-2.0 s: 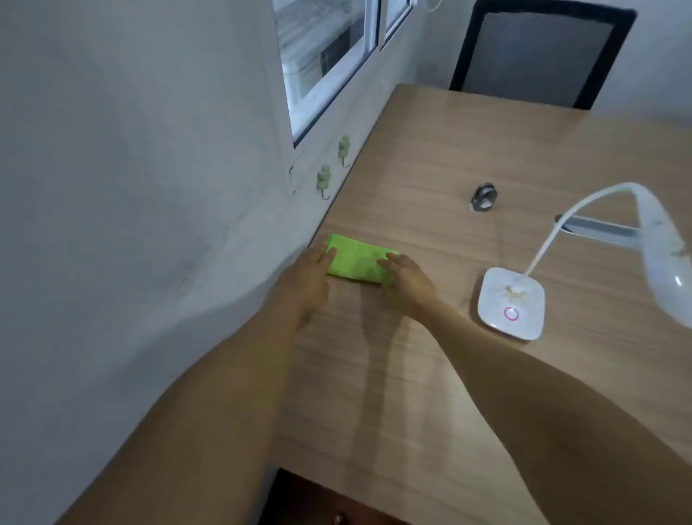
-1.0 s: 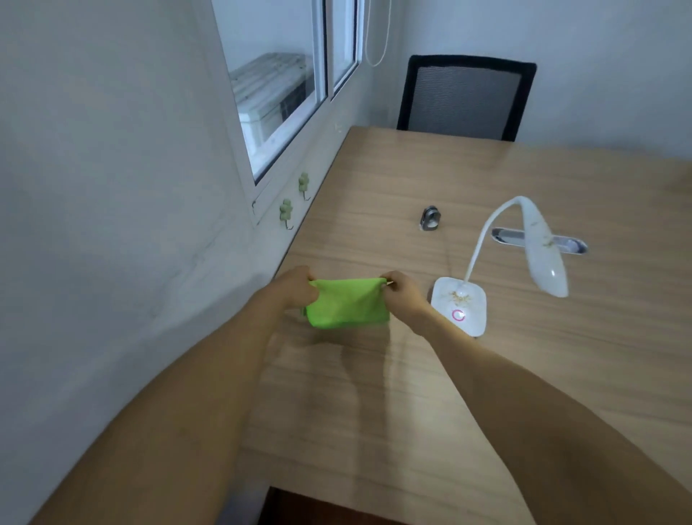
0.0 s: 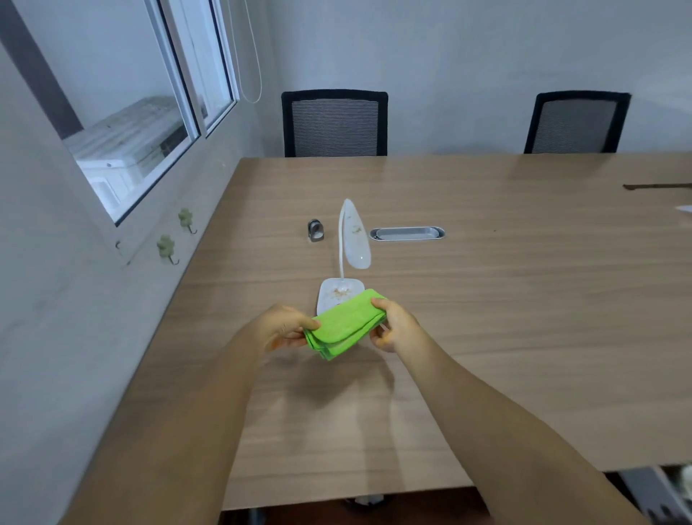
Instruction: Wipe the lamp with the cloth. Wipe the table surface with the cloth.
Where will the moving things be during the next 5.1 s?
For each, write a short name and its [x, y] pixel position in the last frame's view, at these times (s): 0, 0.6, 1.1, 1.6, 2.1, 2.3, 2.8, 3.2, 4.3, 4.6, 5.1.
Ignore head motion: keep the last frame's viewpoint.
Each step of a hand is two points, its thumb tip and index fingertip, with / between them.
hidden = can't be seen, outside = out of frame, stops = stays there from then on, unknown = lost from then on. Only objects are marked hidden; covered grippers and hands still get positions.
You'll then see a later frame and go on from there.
folded green cloth: [346, 324] [377, 299] [386, 190] [359, 234] [385, 212] [356, 226] [369, 221] [357, 278] [334, 295] [327, 312] [326, 319]
left hand: [319, 327]/[315, 324] [328, 287]/[322, 300] [352, 194]/[346, 205] [353, 200]/[349, 203] [356, 201]/[351, 203] [354, 199]/[350, 205] [353, 200]/[350, 201] [352, 199]/[345, 203] [274, 346]/[262, 326] stops
right hand: [365, 301]/[370, 303] [378, 294]/[379, 285] [417, 201]/[400, 179] [401, 236]/[373, 230] [428, 219]/[404, 204] [400, 235]/[374, 224] [415, 225]/[390, 213] [400, 281]/[376, 275] [356, 310]/[351, 304] [349, 312]/[340, 310] [349, 320]/[337, 317]

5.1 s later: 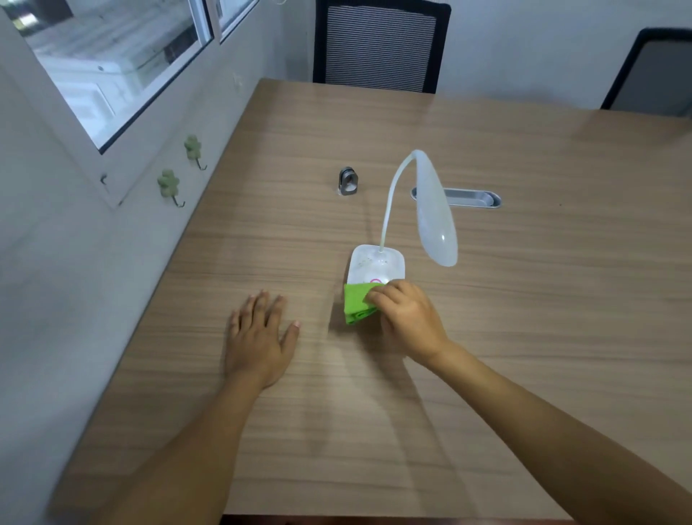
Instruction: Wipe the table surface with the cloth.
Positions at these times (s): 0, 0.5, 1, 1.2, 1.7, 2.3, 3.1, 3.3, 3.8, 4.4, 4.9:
folded green cloth: [361, 301] [376, 311] [412, 277] [397, 264] [387, 301] [409, 303] [338, 246] [340, 264] [339, 270] [325, 268] [312, 248]
left hand: [293, 324]/[279, 300] [294, 324]/[279, 298] [294, 325]/[278, 299] [293, 325]/[278, 299] [292, 325]/[278, 299] [293, 322]/[279, 296] [255, 333]/[236, 311] stops
right hand: [390, 307]/[374, 299] [404, 322]/[385, 314] [433, 299]/[419, 286] [420, 289]/[408, 273] [407, 313]/[396, 308] [429, 321]/[421, 318] [357, 268]/[354, 264] [350, 278]/[350, 275] [345, 312]/[347, 308] [345, 280]/[342, 277] [324, 257]/[324, 253]

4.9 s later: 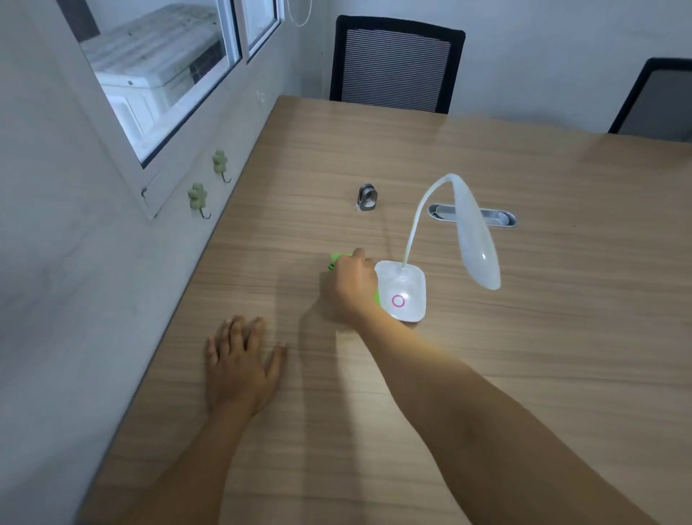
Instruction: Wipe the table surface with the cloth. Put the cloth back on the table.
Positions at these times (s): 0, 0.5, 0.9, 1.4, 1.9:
folded green cloth: [336, 263] [340, 253] [292, 266] [306, 277] [308, 280]
right hand: [349, 272]/[347, 268] [360, 264]/[357, 260] [311, 273]/[301, 263] [309, 302]/[298, 281] [375, 323]/[382, 301]

